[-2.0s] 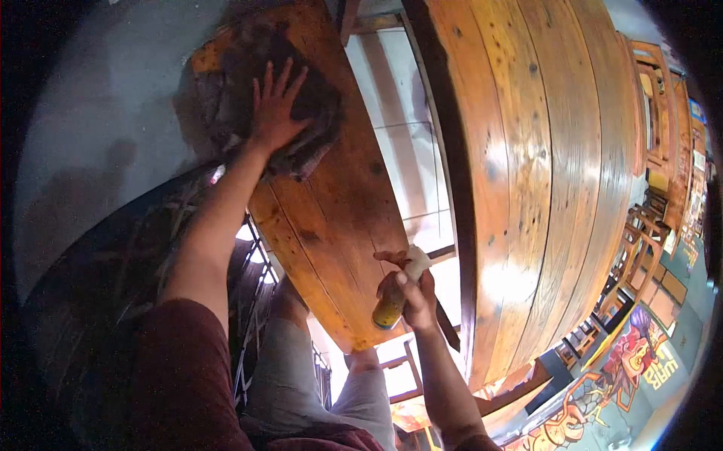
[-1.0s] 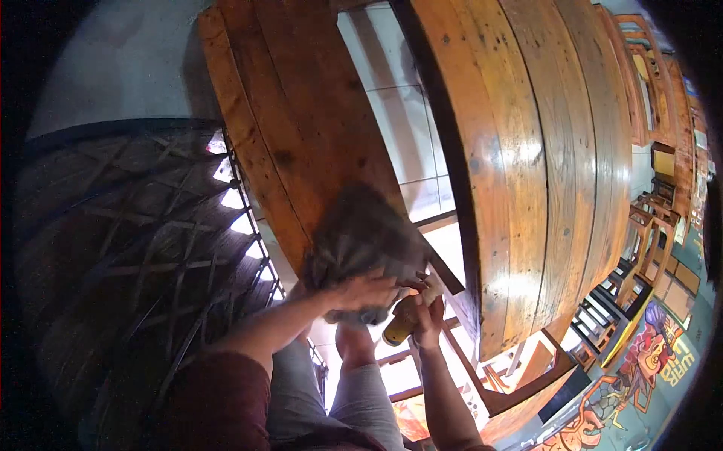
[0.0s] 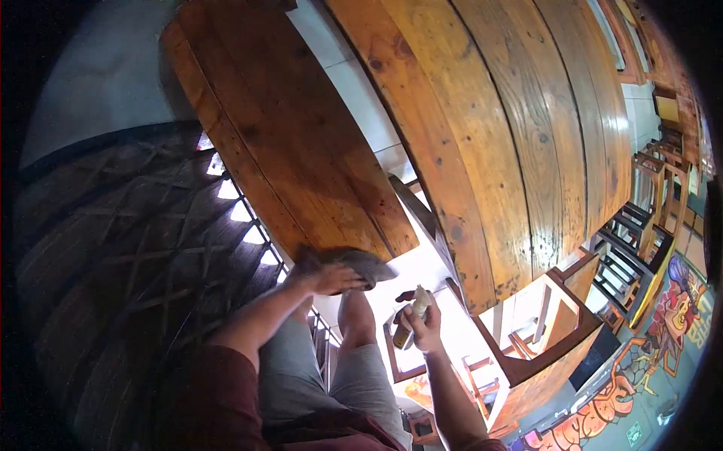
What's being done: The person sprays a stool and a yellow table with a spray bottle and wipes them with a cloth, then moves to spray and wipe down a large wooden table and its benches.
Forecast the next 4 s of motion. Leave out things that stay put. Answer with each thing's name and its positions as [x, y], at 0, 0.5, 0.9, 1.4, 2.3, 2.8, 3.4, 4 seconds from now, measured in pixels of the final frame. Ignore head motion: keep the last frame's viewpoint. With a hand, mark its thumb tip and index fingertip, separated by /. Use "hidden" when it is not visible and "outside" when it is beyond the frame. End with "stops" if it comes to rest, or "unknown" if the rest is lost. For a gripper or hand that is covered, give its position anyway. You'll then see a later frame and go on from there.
dark grey-brown cloth: [348, 268] [282, 183] [425, 412] hidden hidden hidden [656, 327] [549, 229]
spray bottle with yellow label: [410, 321] [425, 385] [538, 442] [572, 426] [659, 361] [687, 295] hidden hidden
left hand: [345, 289]/[361, 279] [266, 209]/[277, 185] [574, 342]/[543, 283] unknown
right hand: [406, 307]/[408, 294] [423, 371]/[426, 355] [558, 434]/[571, 408] [586, 418]/[591, 408] [668, 355]/[670, 343] [694, 283]/[694, 271] unknown

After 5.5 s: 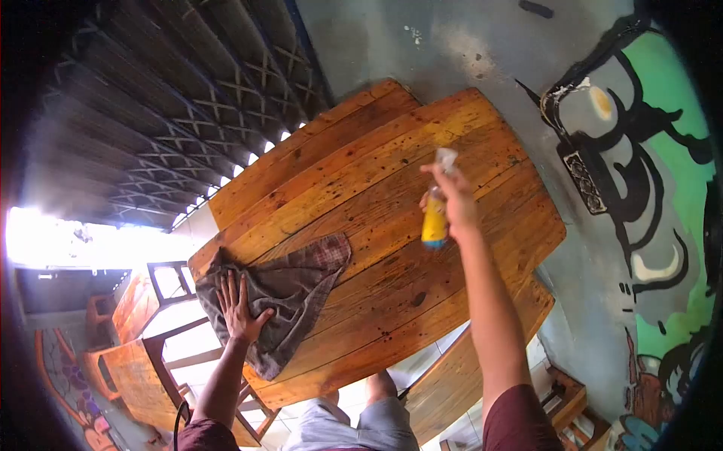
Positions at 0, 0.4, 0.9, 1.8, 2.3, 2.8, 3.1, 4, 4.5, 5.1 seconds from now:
dark grey-brown cloth: [277, 299] [273, 299] [277, 300] [468, 140] [473, 146] [511, 238] [395, 168] [239, 239] [283, 347] [354, 245]
spray bottle with yellow label: [437, 210] [430, 246] [413, 317] [562, 277] [548, 276] [561, 293] [513, 283] [453, 300] [371, 333] [466, 347]
left hand: [274, 312]/[241, 275] [272, 311]/[240, 274] [271, 311]/[238, 283] [495, 161]/[492, 124] [497, 147]/[478, 108] [503, 257]/[522, 214] [395, 169]/[371, 130] [250, 270]/[226, 245] [312, 405]/[309, 366] [401, 292]/[388, 233]
right hand: [441, 166]/[433, 165] [429, 202]/[422, 199] [418, 276]/[410, 283] [586, 251]/[574, 245] [565, 252]/[554, 250] [589, 277]/[578, 261] [527, 253]/[515, 249] [459, 276]/[458, 250] [372, 306]/[370, 287] [481, 316]/[475, 306]

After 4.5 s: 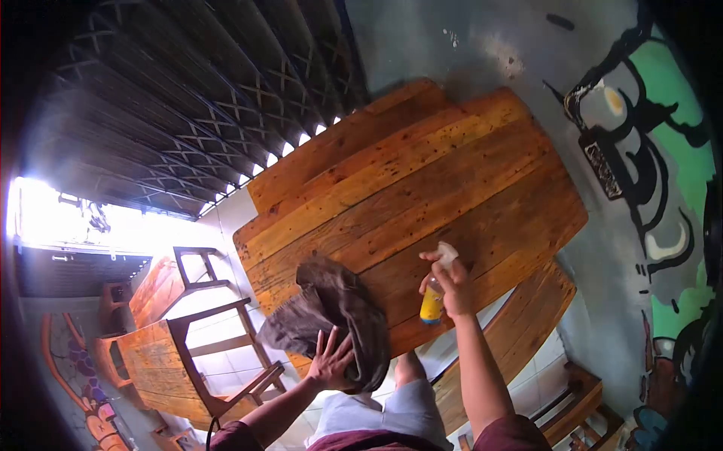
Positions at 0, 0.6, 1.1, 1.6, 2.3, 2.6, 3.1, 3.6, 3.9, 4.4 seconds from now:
dark grey-brown cloth: [331, 321] [412, 217] [407, 301] [285, 247] [314, 244] [292, 240] [335, 325] [318, 329] [320, 337] [480, 243]
spray bottle with yellow label: [436, 291] [516, 305] [475, 285] [362, 272] [376, 324] [373, 327] [412, 340] [425, 332] [459, 318] [554, 309]
left hand: [356, 382]/[357, 340] [453, 261]/[443, 206] [400, 347]/[412, 303] [287, 247]/[267, 210] [315, 250]/[303, 209] [279, 239]/[258, 206] [324, 347]/[327, 307] [327, 370]/[318, 334] [347, 379]/[338, 343] [505, 273]/[502, 220]
right hand: [439, 263]/[434, 249] [529, 275]/[521, 269] [484, 250]/[477, 234] [364, 236]/[360, 236] [385, 288]/[381, 279] [384, 294]/[382, 287] [427, 308]/[422, 304] [441, 301]/[438, 299] [479, 286]/[474, 280] [570, 286]/[564, 283]

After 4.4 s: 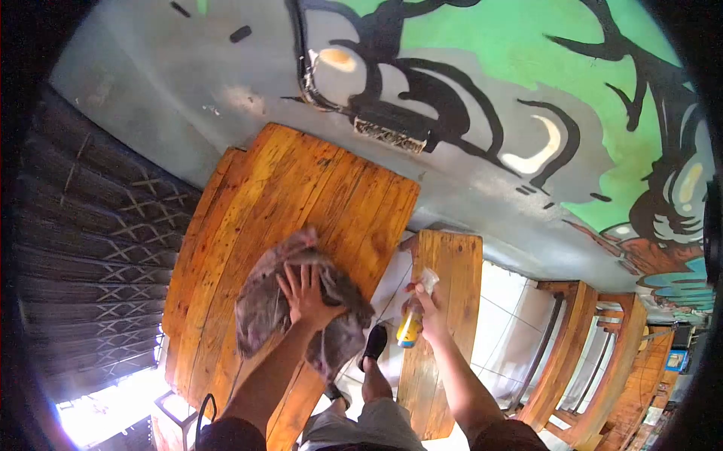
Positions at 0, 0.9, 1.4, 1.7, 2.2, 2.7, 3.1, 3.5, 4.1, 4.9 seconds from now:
dark grey-brown cloth: [299, 302] [339, 213] [386, 140] [386, 139] [406, 152] [424, 177] [274, 218] [349, 225] [278, 400] [269, 419]
spray bottle with yellow label: [413, 317] [418, 209] [461, 206] [488, 229] [497, 255] [498, 271] [445, 247] [455, 273] [315, 344] [303, 390]
left hand: [345, 309]/[311, 266] [281, 224]/[323, 192] [408, 166]/[407, 151] [395, 169]/[389, 151] [422, 159]/[399, 138] [460, 183]/[442, 180] [332, 241]/[309, 218] [417, 260]/[391, 253] [291, 430]/[277, 411] [287, 429]/[269, 408]
right hand: [418, 286]/[415, 282] [408, 172]/[396, 165] [467, 166]/[458, 167] [493, 197]/[485, 195] [502, 227]/[496, 219] [510, 240]/[503, 233] [446, 218]/[437, 214] [464, 238]/[458, 237] [299, 325]/[297, 322] [287, 376]/[286, 361]

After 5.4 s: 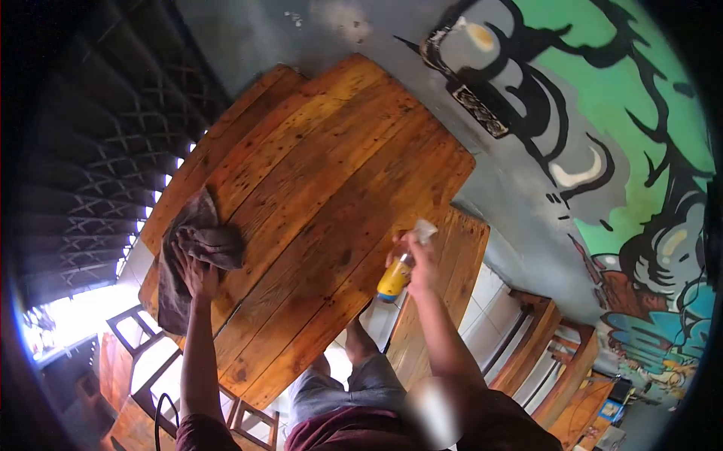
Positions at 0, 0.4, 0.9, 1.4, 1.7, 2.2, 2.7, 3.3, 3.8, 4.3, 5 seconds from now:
dark grey-brown cloth: [194, 257] [297, 149] [430, 167] [307, 311] [252, 366] [259, 388] outside outside outside outside outside
spray bottle with yellow label: [400, 268] [470, 282] [486, 295] [456, 295] [370, 293] [383, 430] outside outside outside outside outside
left hand: [211, 256]/[191, 235] [318, 154]/[308, 135] [447, 198]/[450, 180] [305, 358]/[308, 338] [225, 393]/[226, 385] [232, 388]/[230, 375] outside outside outside outside outside
right hand: [409, 239]/[404, 236] [483, 259]/[477, 256] [496, 276]/[488, 272] [443, 296]/[459, 265] [356, 310]/[375, 268] [365, 428]/[375, 401] outside outside outside outside outside

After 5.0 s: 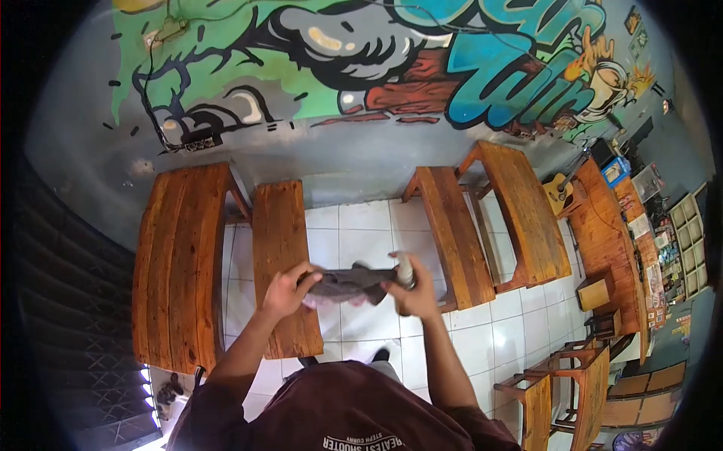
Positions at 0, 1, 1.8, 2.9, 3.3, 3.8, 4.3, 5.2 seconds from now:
dark grey-brown cloth: [348, 285] [430, 277] [359, 228] [276, 271] [284, 264] [303, 213] [265, 235] [269, 251]
spray bottle with yellow label: [404, 284] [481, 245] [423, 223] [304, 190] [297, 196] [318, 190] [301, 198] [301, 191]
left hand: [320, 279]/[315, 272] [406, 254]/[415, 256] [352, 253]/[353, 242] [284, 260]/[274, 264] [300, 260]/[282, 258] [312, 219]/[304, 218] [277, 229]/[266, 231] [271, 247]/[256, 241]
right hand: [385, 285]/[393, 258] [468, 233]/[469, 212] [412, 208]/[397, 191] [290, 187]/[288, 188] [290, 194]/[290, 193] [311, 188]/[310, 185] [294, 194]/[295, 195] [293, 184]/[293, 187]

